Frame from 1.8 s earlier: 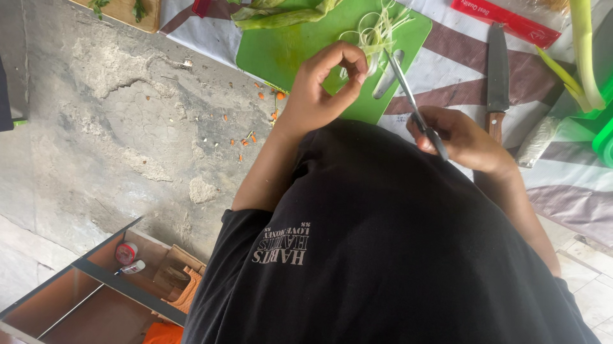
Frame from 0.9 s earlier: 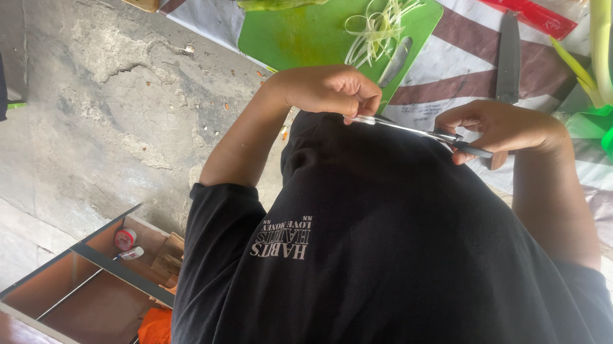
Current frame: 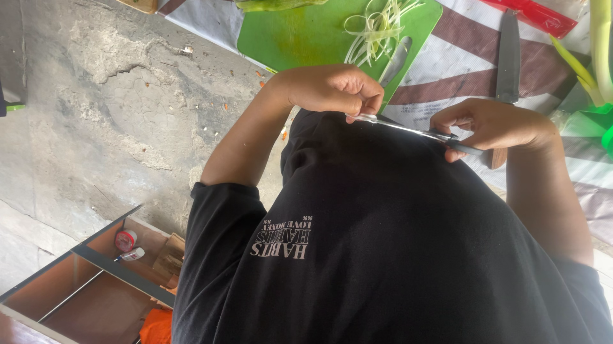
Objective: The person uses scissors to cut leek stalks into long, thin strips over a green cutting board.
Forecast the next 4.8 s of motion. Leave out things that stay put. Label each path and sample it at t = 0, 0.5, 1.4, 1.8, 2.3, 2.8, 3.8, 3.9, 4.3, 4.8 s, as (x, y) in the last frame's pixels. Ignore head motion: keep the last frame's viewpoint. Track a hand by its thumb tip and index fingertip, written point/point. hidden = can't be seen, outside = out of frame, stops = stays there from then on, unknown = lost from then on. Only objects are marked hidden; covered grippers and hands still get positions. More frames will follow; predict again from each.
black-handled scissors: (433, 137) (432, 136) (536, 39) (510, 32) (501, 32) (589, 27) (435, 11) (419, 17) (488, 27) (467, 55)
narrow pale leek sliver: (366, 118) (368, 118) (397, 67) (407, 76) (400, 64) (522, 14) hidden hidden hidden hidden
pile of thin leek strips: (379, 32) (379, 32) (379, 32) (379, 32) (379, 32) (379, 32) (379, 26) (382, 23) (394, 35) (363, 28)
left hand: (354, 110)/(360, 119) (354, 110)/(360, 120) (387, 78)/(388, 75) (401, 83)/(402, 73) (394, 61)/(397, 58) (266, 23)/(266, 18) (361, 73)/(359, 25) (365, 64)/(366, 23) (383, 40)/(382, 8) (359, 45)/(362, 24)
right hand: (444, 163)/(459, 141) (443, 162)/(462, 141) (444, 85)/(478, 52) (425, 74)/(471, 40) (439, 62)/(478, 36) (531, 24)/(574, 17) (415, 44)/(436, 30) (401, 52)/(425, 34) (443, 45)/(452, 40) (425, 85)/(440, 79)

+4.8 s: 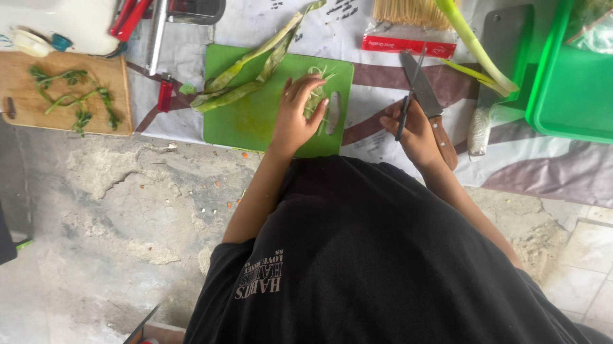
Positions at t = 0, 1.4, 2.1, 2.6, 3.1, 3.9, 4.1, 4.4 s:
black-handled scissors: (411, 94) (400, 134) (369, 131) (324, 111) (341, 116) (418, 114) (424, 110) (392, 104)
pile of thin leek strips: (316, 91) (371, 92) stops
long pale leek piece: (290, 27) (334, 29) (384, 86) (365, 67) (348, 56) (377, 91) (377, 95) (362, 96)
short green leek leaf end: (222, 80) (231, 60) (284, 95) (280, 80) (277, 76) (273, 70) stops
left hand: (325, 103)/(323, 88) (285, 59)/(278, 48) (315, 99)/(320, 92) (307, 86)/(308, 72) (304, 67)/(301, 50) (335, 99)/(331, 96) (338, 110)/(332, 104) (341, 104)/(342, 89)
right hand: (385, 122)/(396, 115) (367, 152)/(375, 148) (342, 139)/(347, 134) (309, 135)/(323, 134) (326, 136)/(326, 140) (364, 112)/(390, 107) (370, 103)/(404, 102) (354, 107)/(382, 101)

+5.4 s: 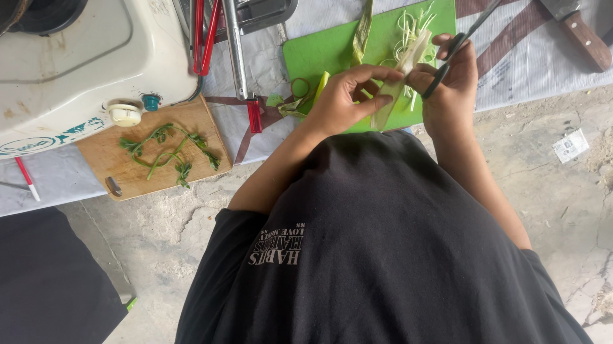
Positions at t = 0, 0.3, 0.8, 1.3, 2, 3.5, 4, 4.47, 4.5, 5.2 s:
black-handled scissors: (462, 42) (460, 41) (398, 104) (396, 107) (434, 89) (454, 69) (448, 65) (424, 74) (424, 74) (460, 65)
long pale leek piece: (400, 78) (398, 80) (357, 48) (362, 50) (378, 60) (380, 75) (385, 77) (379, 90) stops
left hand: (389, 97)/(397, 77) (387, 110)/(399, 85) (367, 79)/(353, 28) (374, 86)/(361, 32) (381, 99)/(378, 45) (380, 87)/(359, 57) (379, 93)/(379, 88) (375, 89)/(378, 87) (375, 89)/(378, 87) (361, 89)/(361, 91)
right hand: (415, 79)/(442, 48) (416, 76)/(441, 53) (386, 141)/(391, 122) (381, 135)/(393, 125) (395, 104)/(425, 74) (404, 89)/(429, 72) (396, 92)/(423, 72) (380, 103)/(416, 70) (377, 104)/(415, 71) (408, 94)/(435, 68)

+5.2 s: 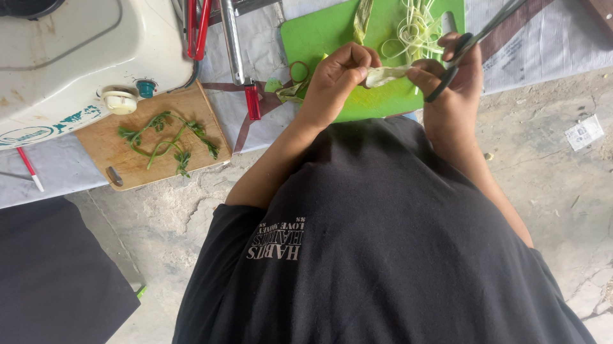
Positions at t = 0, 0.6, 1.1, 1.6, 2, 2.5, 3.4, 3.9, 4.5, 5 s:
black-handled scissors: (471, 43) (543, 42) (557, 56) (484, 43) (449, 51) (472, 67) (555, 128) (530, 141) (490, 127) (485, 133)
long pale leek piece: (386, 75) (395, 61) (397, 51) (424, 54) (402, 73) (397, 98) (442, 138) (457, 145) (454, 136) (438, 157)
left hand: (365, 73)/(365, 75) (343, 63)/(342, 64) (350, 71)/(348, 73) (379, 101)/(373, 99) (386, 92)/(391, 77) (383, 113)/(397, 97) (419, 141)/(424, 136) (443, 149)/(442, 145) (447, 145)/(445, 141) (450, 143)/(445, 138)
right hand: (415, 77)/(444, 48) (488, 56)/(521, 40) (512, 67)/(543, 59) (425, 64)/(467, 34) (406, 79)/(441, 46) (421, 83)/(471, 54) (515, 129)/(549, 134) (479, 152)/(510, 140) (448, 152)/(479, 125) (450, 155)/(473, 128)

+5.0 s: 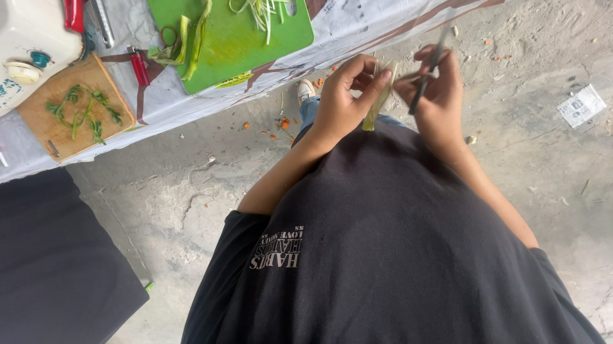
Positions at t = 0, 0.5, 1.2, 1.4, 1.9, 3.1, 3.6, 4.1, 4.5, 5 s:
black-handled scissors: (432, 63) (472, 41) (461, 45) (460, 45) (456, 41) (428, 51) (443, 53) (432, 51) (458, 14) outside
long pale leek piece: (380, 96) (382, 89) (373, 82) (373, 78) (400, 99) (379, 84) (373, 89) (373, 89) (372, 73) (237, 51)
left hand: (389, 77)/(386, 73) (387, 77)/(385, 74) (373, 71)/(372, 61) (370, 72)/(370, 67) (390, 97)/(394, 92) (388, 85)/(384, 77) (389, 80)/(378, 82) (389, 84)/(384, 78) (353, 59)/(353, 51) (212, 66)/(209, 60)
right hand: (398, 95)/(418, 59) (412, 72)/(443, 40) (417, 69)/(443, 50) (414, 74)/(445, 43) (412, 72)/(444, 40) (397, 87)/(426, 54) (401, 76)/(438, 43) (400, 79)/(430, 43) (412, 49)/(436, 19) outside

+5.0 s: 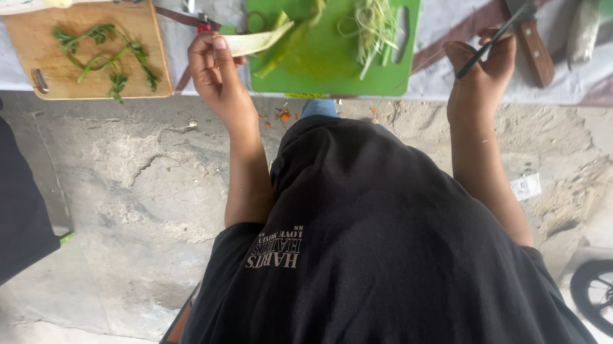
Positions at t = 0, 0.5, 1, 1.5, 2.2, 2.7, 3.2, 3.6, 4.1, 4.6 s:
black-handled scissors: (498, 36) outside (444, 8) outside outside outside outside outside outside outside
long pale leek piece: (257, 41) (375, 50) (389, 54) (373, 42) (394, 48) (400, 50) (314, 21) (368, 34) (401, 49) (388, 28)
left hand: (225, 45)/(224, 37) (371, 38)/(370, 29) (408, 43)/(406, 31) (339, 39)/(335, 27) (389, 33)/(390, 24) (412, 45)/(408, 30) (288, 20)/(280, 10) (356, 25)/(357, 15) (416, 38)/(415, 27) (365, 32)/(360, 18)
right hand: (456, 49)/(487, 33) (444, 15)/outside (417, 42)/outside (435, 15)/outside (424, 19)/outside (423, 37)/outside (443, 12)/outside (432, 12)/outside (426, 31)/outside (447, 7)/outside

